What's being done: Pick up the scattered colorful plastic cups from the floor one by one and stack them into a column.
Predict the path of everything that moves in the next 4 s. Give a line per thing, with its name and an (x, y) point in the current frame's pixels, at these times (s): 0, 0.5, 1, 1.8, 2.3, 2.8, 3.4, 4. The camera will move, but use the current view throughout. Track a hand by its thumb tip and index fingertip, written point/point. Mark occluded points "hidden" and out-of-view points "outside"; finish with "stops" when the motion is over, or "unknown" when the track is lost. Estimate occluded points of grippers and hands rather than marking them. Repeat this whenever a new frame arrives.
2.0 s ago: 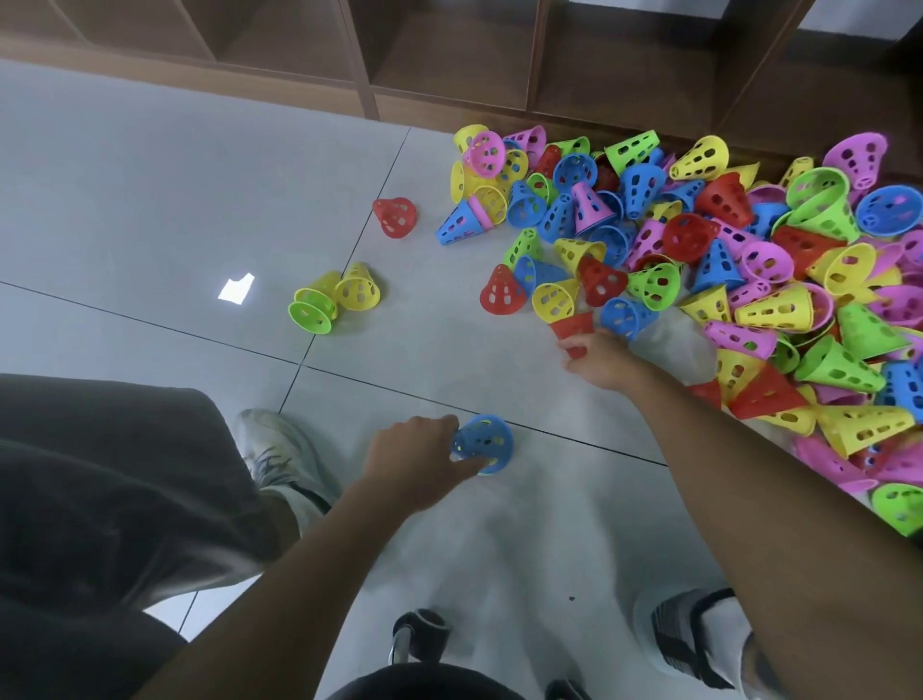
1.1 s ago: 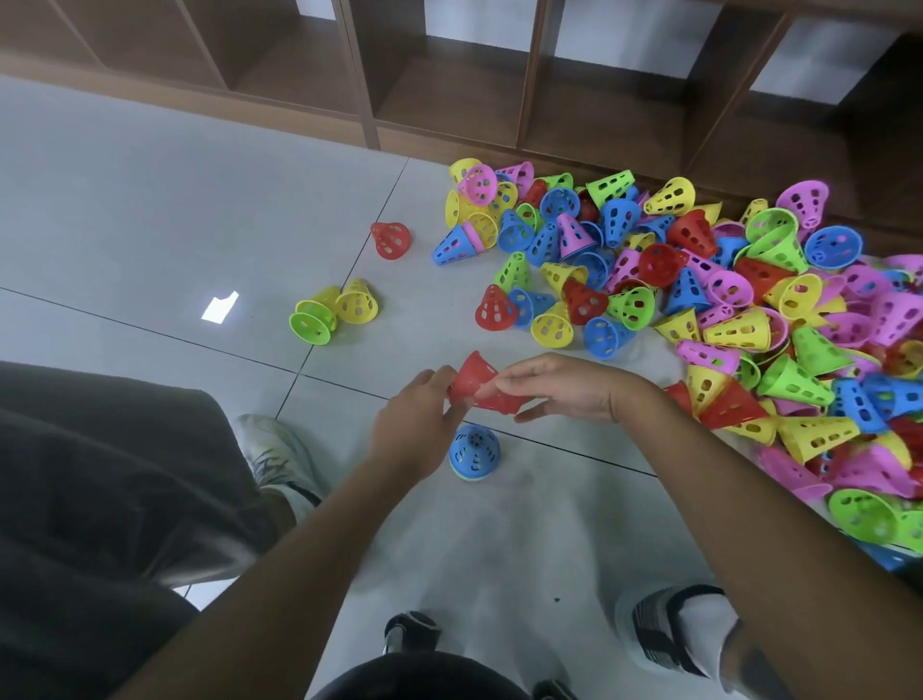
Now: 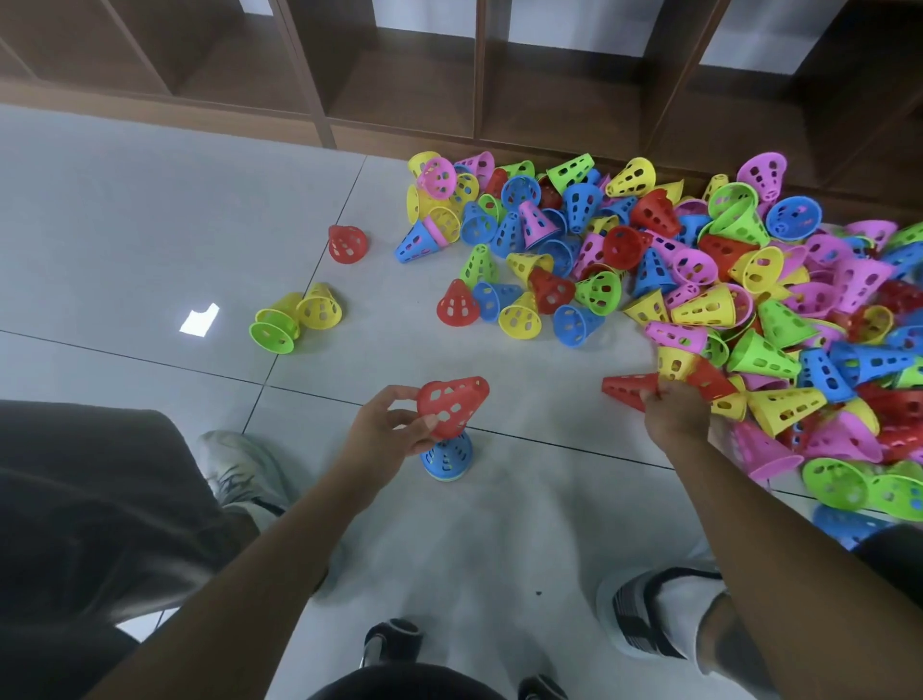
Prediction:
red perforated cup: (451, 406) (446, 437) (441, 450) hidden hidden hidden hidden hidden
red perforated cup: (630, 390) (502, 353) (430, 387) (439, 442) (439, 439) (436, 451) (436, 451) hidden
blue perforated cup: (575, 323) (575, 323) (575, 323) (569, 318) (571, 317) (459, 356) (427, 405) (442, 445)
left hand: (431, 419)/(425, 402) (420, 448)/(419, 435) (443, 411)/(419, 377) (457, 457)/(442, 426) (462, 450)/(444, 412) (443, 398)/(429, 384) (432, 400)/(427, 395) (449, 456)/(442, 424)
right hand: (648, 391)/(650, 400) (528, 348)/(518, 346) (458, 374)/(448, 379) (554, 328)/(576, 309) (581, 320)/(579, 316) (489, 357)/(484, 348) (481, 352)/(487, 330) (513, 321)/(536, 308)

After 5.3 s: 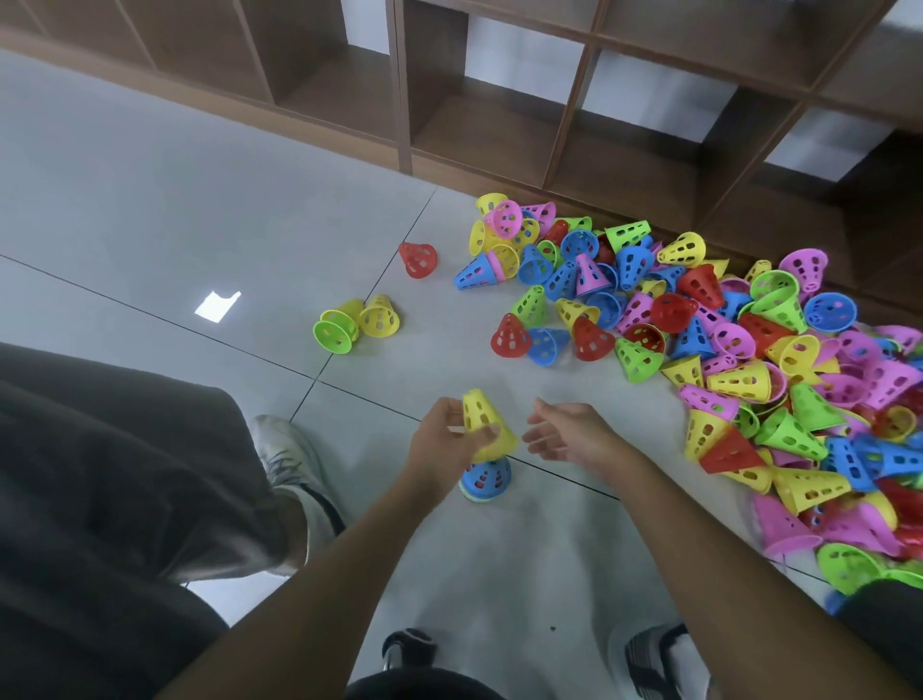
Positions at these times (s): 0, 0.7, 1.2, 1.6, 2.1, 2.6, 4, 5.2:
yellow perforated cup: (487, 426) (436, 446) (366, 405) (309, 370) (294, 360) (286, 358) hidden hidden
green perforated cup: (333, 335) (333, 335) (333, 335) (333, 335) (332, 333) (333, 320) (294, 365) hidden
yellow perforated cup: (379, 318) (379, 318) (379, 318) (379, 318) (379, 318) (379, 318) (341, 289) (283, 355)
left hand: (495, 430)/(475, 417) (438, 458)/(432, 434) (372, 405)/(361, 388) (318, 369)/(310, 356) (306, 360)/(302, 345) (295, 316)/(300, 335) (301, 373)/(288, 352) (296, 359)/(291, 341)
right hand: (536, 400)/(530, 425) (463, 403)/(452, 438) (394, 380)/(385, 411) (337, 346)/(330, 381) (344, 329)/(339, 348) (349, 332)/(343, 334) (345, 290)/(339, 289) (307, 280)/(310, 286)

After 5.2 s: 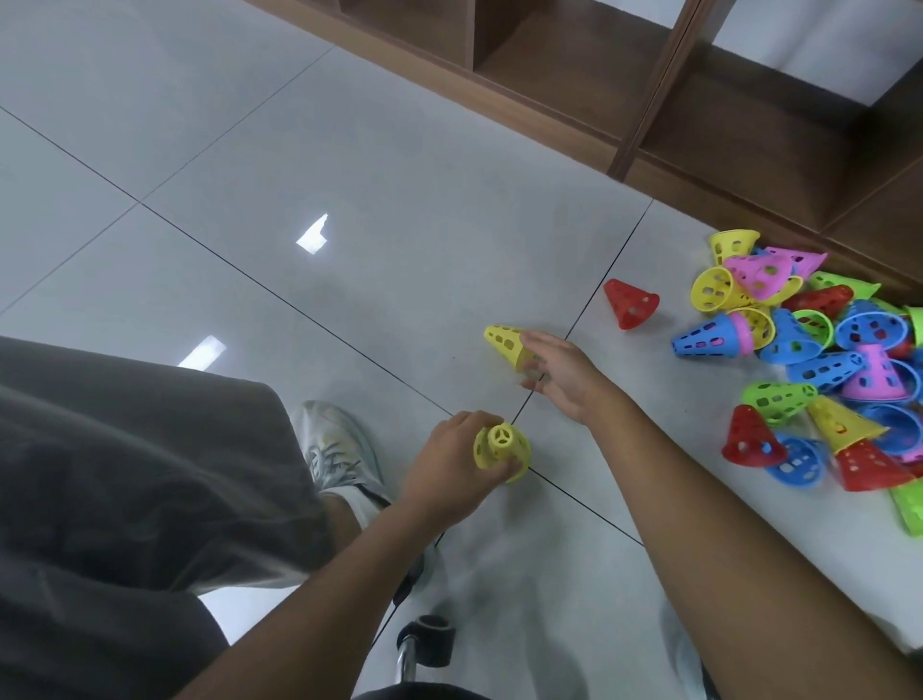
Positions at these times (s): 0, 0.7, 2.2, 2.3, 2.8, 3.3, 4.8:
yellow perforated cup: (511, 346) (491, 380) (526, 433) (534, 430) (541, 451) hidden hidden
red perforated cup: (630, 303) (630, 303) (568, 346) (566, 367) (571, 434) (620, 449) (692, 389)
red perforated cup: (753, 439) (753, 439) (753, 439) (753, 439) (753, 439) (754, 433) (731, 342)
left hand: (517, 459)/(503, 425) (500, 394)/(490, 380) (537, 458)/(528, 420) (548, 456)/(538, 418) (596, 457)/(576, 413) (629, 474)/(625, 426) (746, 333)/(732, 330)
right hand: (520, 337)/(514, 336) (550, 337)/(531, 369) (606, 356)/(603, 342) (602, 375)/(604, 360) (601, 437)/(609, 424) (768, 434)/(785, 439) (766, 358)/(774, 358)

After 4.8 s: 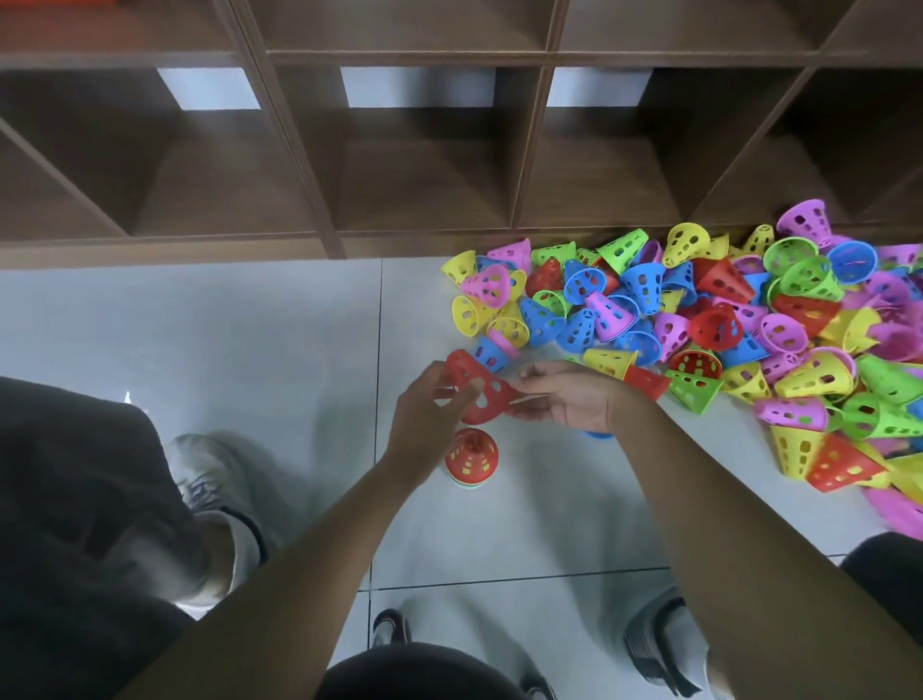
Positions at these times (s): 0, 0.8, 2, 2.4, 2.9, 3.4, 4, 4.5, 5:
red perforated cup: (480, 387) (475, 452) (473, 457) (473, 457) hidden hidden hidden hidden hidden
blue perforated cup: (600, 432) (603, 407) (483, 399) (478, 404) (477, 447) (471, 456) (471, 456) hidden hidden
green perforated cup: (560, 378) (560, 378) hidden (555, 371) (555, 385) (488, 380) (458, 387) (470, 445) (470, 457)
blue cup with pink cup nested inside: (493, 351) (493, 351) (493, 351) (493, 351) (493, 351) (493, 351) (493, 352) (485, 362) (473, 360)
left hand: (478, 384)/(471, 381) (496, 460)/(480, 428) (496, 394)/(476, 380) (490, 394)/(468, 386) (492, 445)/(471, 421) (491, 410)/(457, 366) (481, 405)/(455, 389) (478, 461)/(464, 419) (482, 405)/(446, 381)
right hand: (511, 385)/(516, 382) (614, 393)/(614, 396) (529, 368)/(518, 372) (547, 383)/(566, 343) (556, 383)/(567, 367) (500, 371)/(501, 352) (487, 360)/(490, 351) (483, 373)/(489, 362) (501, 344)/(490, 347)

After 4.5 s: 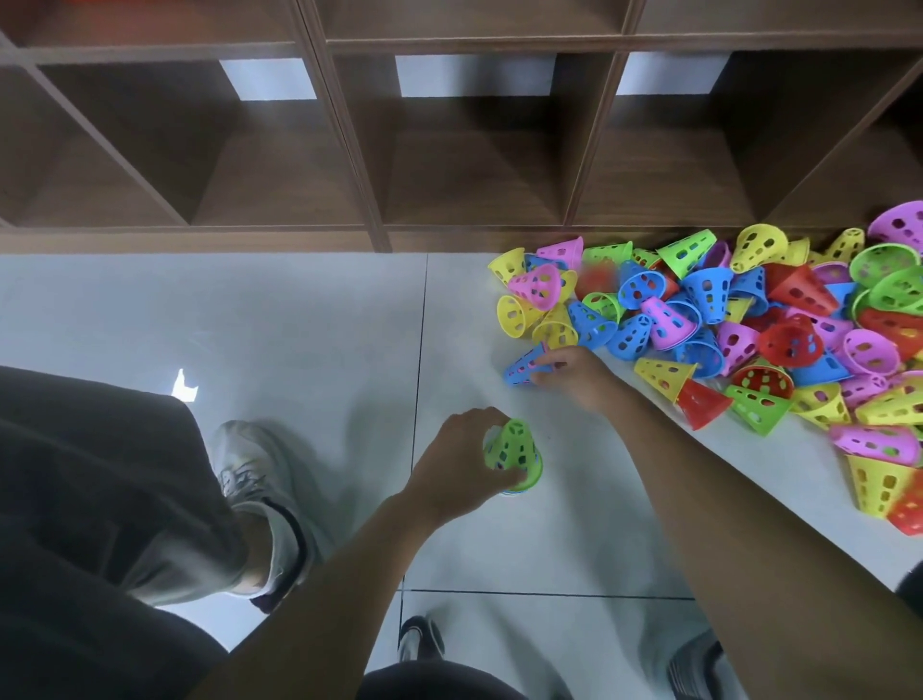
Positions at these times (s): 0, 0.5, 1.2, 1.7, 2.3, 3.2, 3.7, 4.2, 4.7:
blue cup with pink cup nested inside: (529, 365) (519, 365) (510, 404) (522, 463) (537, 460) (558, 475) hidden hidden hidden
yellow perforated cup: (665, 377) (665, 377) (665, 377) (665, 377) (623, 380) (557, 428) (556, 460) stops
red perforated cup: (701, 404) (701, 404) (701, 404) (701, 404) (701, 404) (701, 404) (705, 435) (634, 404) (569, 401)
left hand: (522, 473)/(508, 427) (531, 416)/(491, 386) (517, 400)/(514, 389) (539, 474)/(532, 436) (545, 473)/(535, 433) (565, 443)/(543, 421) (562, 477)/(551, 437) (557, 444)/(536, 416) (555, 398)/(558, 384)
right hand: (529, 378)/(534, 366) (551, 351)/(538, 353) (573, 380)/(564, 381) (639, 406)/(658, 387) (635, 395)/(631, 388) (710, 399)/(708, 400) (696, 432)/(694, 418) (662, 390)/(637, 395) (619, 371)/(579, 389)

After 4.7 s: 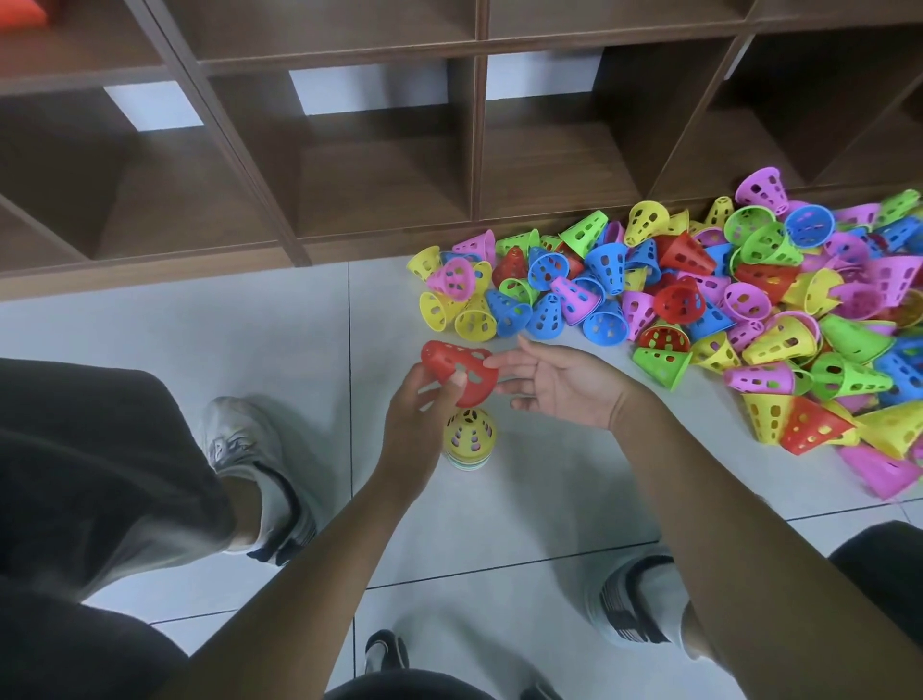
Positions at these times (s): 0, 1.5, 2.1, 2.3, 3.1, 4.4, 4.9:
red perforated cup: (461, 371) (474, 394) (476, 403) hidden hidden hidden hidden
green perforated cup: (662, 365) (539, 339) (467, 355) (475, 391) (472, 398) stops
blue perforated cup: (545, 318) (545, 318) (545, 318) (545, 318) (545, 318) (474, 309) (468, 339)
blue perforated cup: (508, 313) (508, 313) (508, 313) (508, 313) (508, 313) (489, 335) (507, 372)
pink perforated cup: (575, 299) (575, 299) (575, 299) (575, 299) (571, 290) hidden (541, 299)
left hand: (459, 373)/(463, 361) (479, 412)/(469, 377) (475, 365)/(463, 357) (484, 402)/(462, 376) (469, 369)/(460, 357) (490, 310)/(475, 286) (471, 324)/(461, 308)
right hand: (515, 341)/(484, 364) (583, 334)/(555, 340) (519, 326)/(496, 348) (543, 326)/(526, 340) (555, 316)/(565, 291) (483, 285)/(478, 270) (498, 346)/(500, 347)

